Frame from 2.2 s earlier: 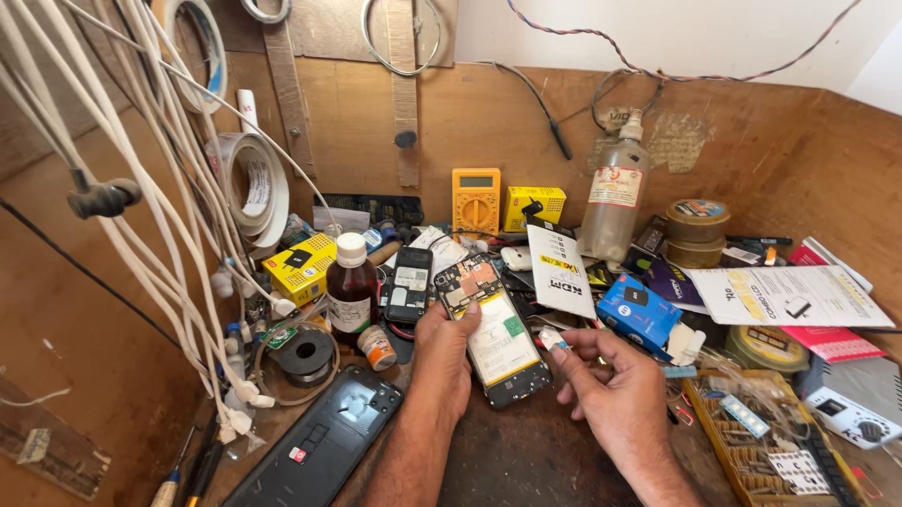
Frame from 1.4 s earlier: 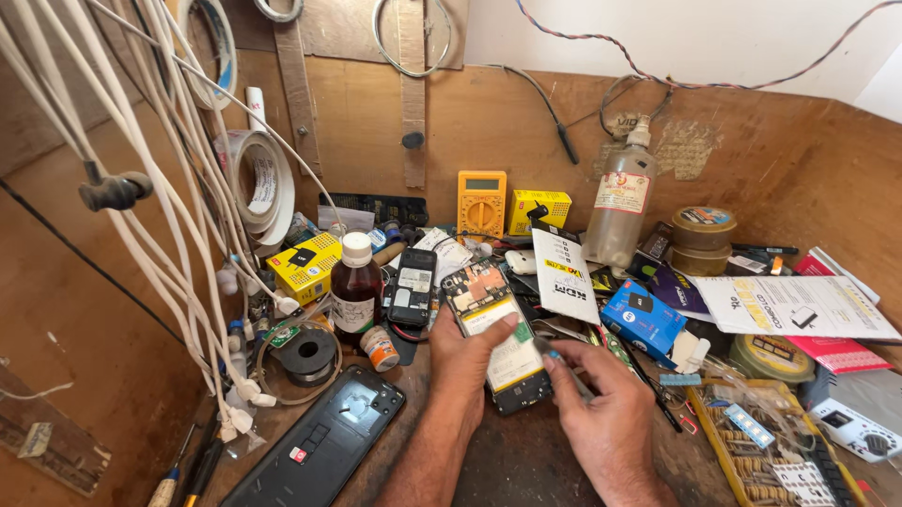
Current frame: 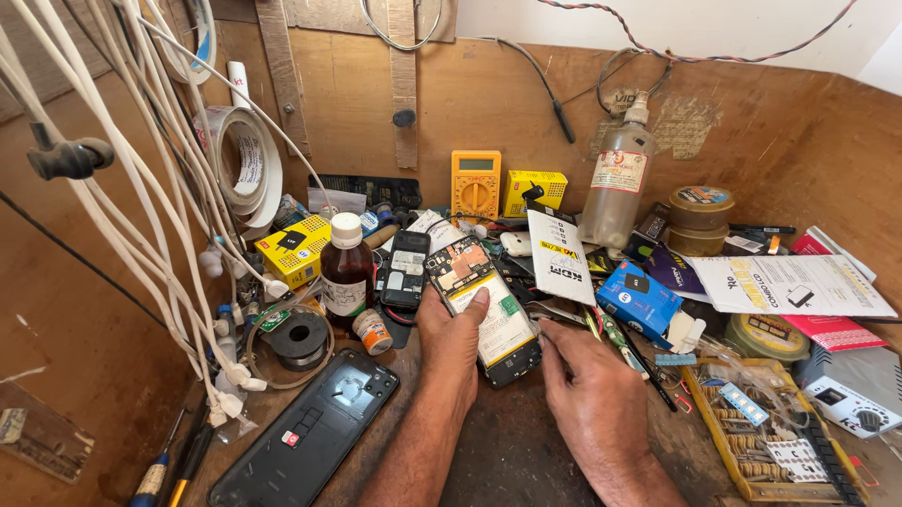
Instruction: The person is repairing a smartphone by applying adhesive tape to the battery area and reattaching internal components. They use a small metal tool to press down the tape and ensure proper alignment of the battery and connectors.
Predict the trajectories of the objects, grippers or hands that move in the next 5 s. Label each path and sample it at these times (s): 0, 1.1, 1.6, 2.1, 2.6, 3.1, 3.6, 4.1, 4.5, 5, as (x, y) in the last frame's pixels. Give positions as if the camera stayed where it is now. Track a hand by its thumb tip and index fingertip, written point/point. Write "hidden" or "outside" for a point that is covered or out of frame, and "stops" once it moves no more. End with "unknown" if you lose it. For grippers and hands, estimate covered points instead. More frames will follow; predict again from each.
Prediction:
small flat metal pry tool: (543, 331) (563, 355) (552, 340) (547, 328) (541, 322) (568, 348) (553, 322) (538, 308) stops
left hand: (487, 291)/(471, 266) (478, 288)/(469, 269) (478, 288)/(468, 266) (483, 288)/(470, 261) (479, 288)/(472, 262) (481, 287)/(474, 266) (477, 285)/(470, 263) (483, 286)/(476, 267) (486, 282)/(475, 263) (509, 296)/(477, 267)
right hand: (543, 344)/(546, 324) (547, 337)/(540, 329) (546, 337)/(541, 325) (544, 330)/(544, 318) (540, 321)/(538, 315) (549, 329)/(541, 320) (553, 328)/(556, 311) (537, 311)/(539, 294) (528, 330)/(524, 311) (540, 321)/(543, 306)

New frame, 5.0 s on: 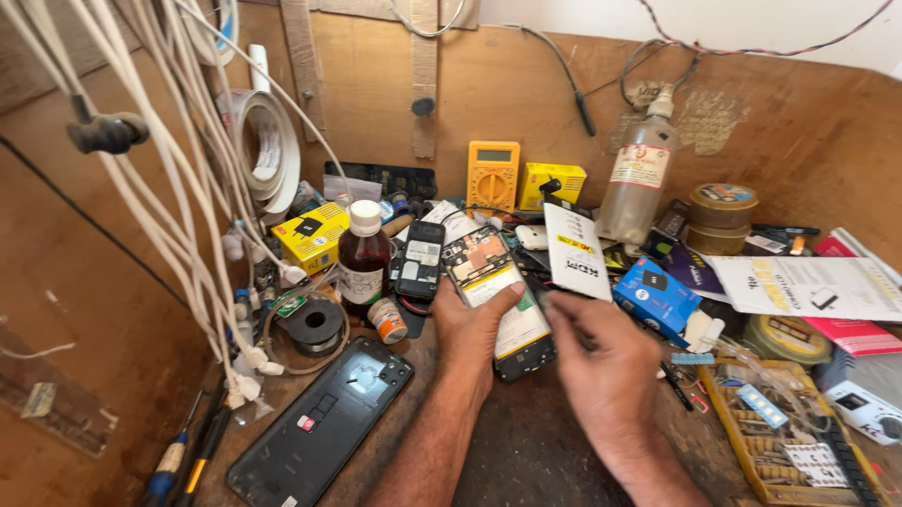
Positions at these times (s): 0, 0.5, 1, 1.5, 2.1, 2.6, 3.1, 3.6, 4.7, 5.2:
opened smartphone with exposed battery: (499, 303) (497, 303) (497, 304) (497, 302) (503, 304) (506, 305) (502, 305) (508, 306) (483, 294) (481, 292)
small flat metal pry tool: (546, 299) (544, 298) (542, 295) (541, 292) (542, 282) (536, 277) (547, 288) (558, 298) (551, 298) (550, 307)
left hand: (521, 288)/(490, 258) (519, 288)/(488, 261) (521, 289)/(487, 264) (505, 287)/(480, 264) (510, 291)/(487, 265) (516, 288)/(496, 265) (513, 292)/(494, 269) (508, 289)/(489, 268) (483, 279)/(469, 258) (479, 278)/(463, 256)
right hand: (553, 313)/(556, 298) (545, 306)/(549, 287) (539, 306)/(542, 297) (546, 291)/(548, 284) (545, 293)/(548, 274) (540, 287)/(544, 270) (537, 287)/(540, 282) (555, 283)/(557, 261) (552, 301)/(554, 291) (546, 309)/(547, 294)

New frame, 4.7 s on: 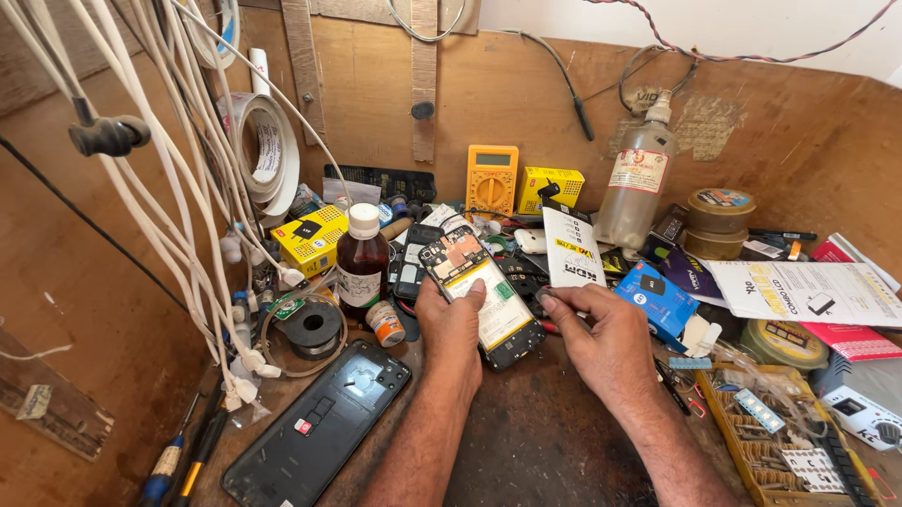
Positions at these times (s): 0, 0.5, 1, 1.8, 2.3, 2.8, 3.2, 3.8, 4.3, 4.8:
small flat metal pry tool: (550, 301) (549, 311) (547, 313) (548, 325) (548, 333) (562, 342) (548, 336) (532, 314) (564, 341) (546, 323)
right hand: (550, 305)/(553, 295) (545, 313)/(546, 297) (542, 317)/(544, 301) (529, 316)/(533, 304) (531, 317)/(530, 318) (537, 319)/(534, 321) (533, 323)/(533, 323) (530, 312)/(531, 310) (536, 317)/(535, 320) (537, 320)/(540, 319)

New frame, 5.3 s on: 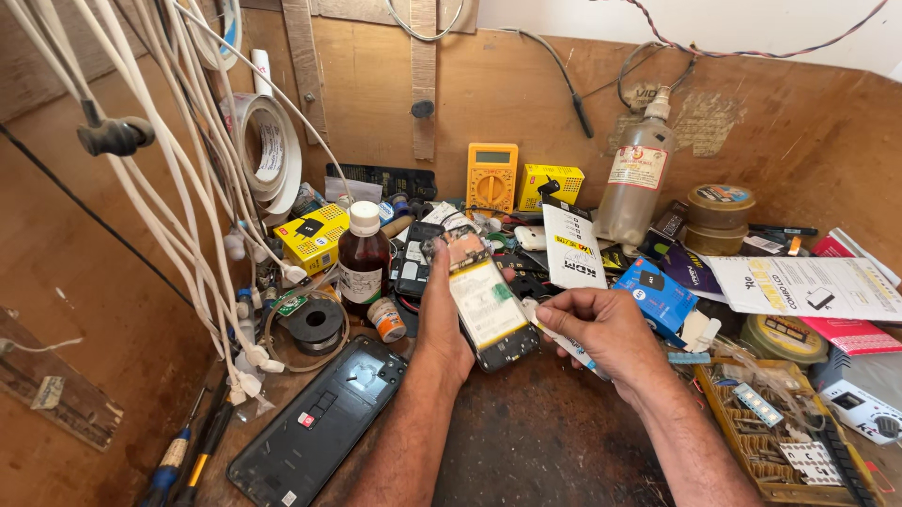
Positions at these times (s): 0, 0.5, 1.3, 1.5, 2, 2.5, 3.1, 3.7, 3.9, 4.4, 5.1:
opened smartphone with exposed battery: (483, 299) (477, 306) (487, 309) (495, 312) (508, 315) (507, 336) (506, 344) (502, 342) (507, 344) (517, 345) (518, 344)
left hand: (434, 241)/(491, 251) (404, 248)/(496, 259) (424, 252)/(506, 269) (431, 249)/(511, 267) (455, 244)/(531, 272) (445, 239)/(520, 263) (450, 246)/(521, 276) (440, 245)/(511, 274) (441, 248)/(515, 275) (456, 246)/(509, 247) (452, 248)/(501, 249)
right hand: (541, 316)/(538, 318) (540, 320)/(539, 325) (554, 318)/(573, 323) (519, 313)/(552, 322) (526, 308)/(531, 314) (522, 326)/(540, 347) (524, 335)/(543, 369) (524, 324)/(537, 358) (537, 303)/(544, 321) (526, 307)/(518, 294) (518, 313)/(506, 299)

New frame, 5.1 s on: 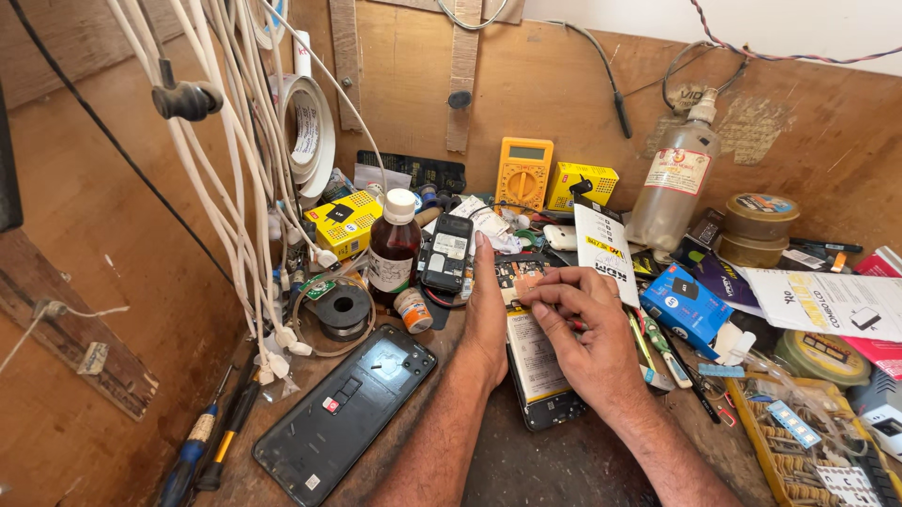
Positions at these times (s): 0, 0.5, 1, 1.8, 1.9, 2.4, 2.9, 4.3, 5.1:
opened smartphone with exposed battery: (536, 342) (537, 345) (537, 346) (530, 342) (528, 342) (529, 342) (528, 341) (518, 332) (519, 333)
left hand: (475, 241)/(523, 246) (474, 246)/(519, 250) (476, 245)/(519, 251) (470, 241)/(531, 246) (469, 241)/(538, 250) (468, 240)/(543, 252) (466, 238)/(554, 266) (454, 244)/(540, 264) (460, 248)/(537, 260)
right hand: (538, 310)/(527, 296) (539, 313)/(527, 298) (537, 307)/(526, 302) (552, 317)/(542, 292) (548, 320)/(539, 291) (546, 329)/(534, 308) (537, 334)/(525, 300) (560, 313)/(550, 295) (549, 316)/(537, 293)

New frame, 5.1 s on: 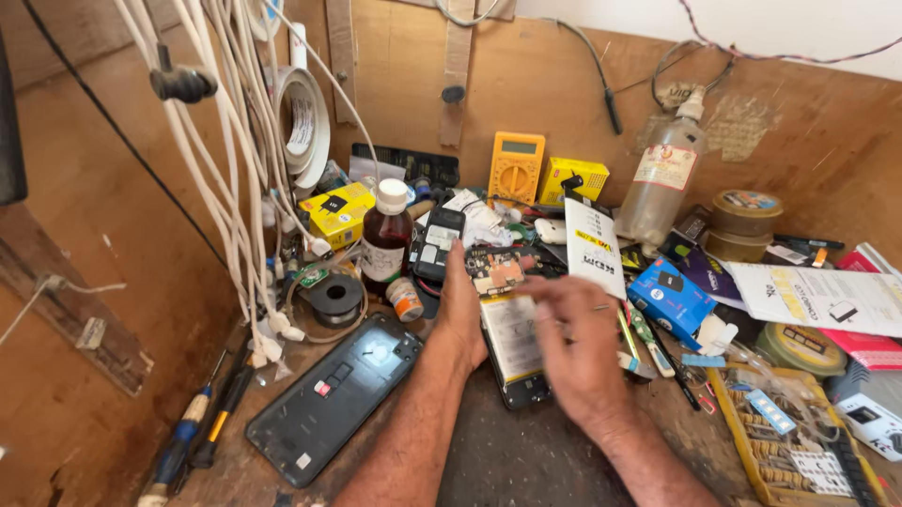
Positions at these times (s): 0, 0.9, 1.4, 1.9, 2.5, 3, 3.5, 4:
opened smartphone with exposed battery: (513, 327) (513, 327) (512, 326) (512, 326) (510, 326) (511, 328) (526, 333) (533, 335)
left hand: (455, 242)/(532, 256) (459, 241)/(531, 255) (454, 242)/(527, 257) (455, 244)/(527, 255) (458, 243)/(529, 256) (498, 255)/(516, 259) (517, 266)/(525, 253) (526, 274)/(524, 256)
right hand: (542, 309)/(530, 287) (543, 314)/(532, 294) (554, 303)/(544, 287) (542, 314)/(526, 291) (523, 322)/(519, 294) (547, 306)/(549, 285) (557, 287)/(560, 284) (543, 289)/(555, 287)

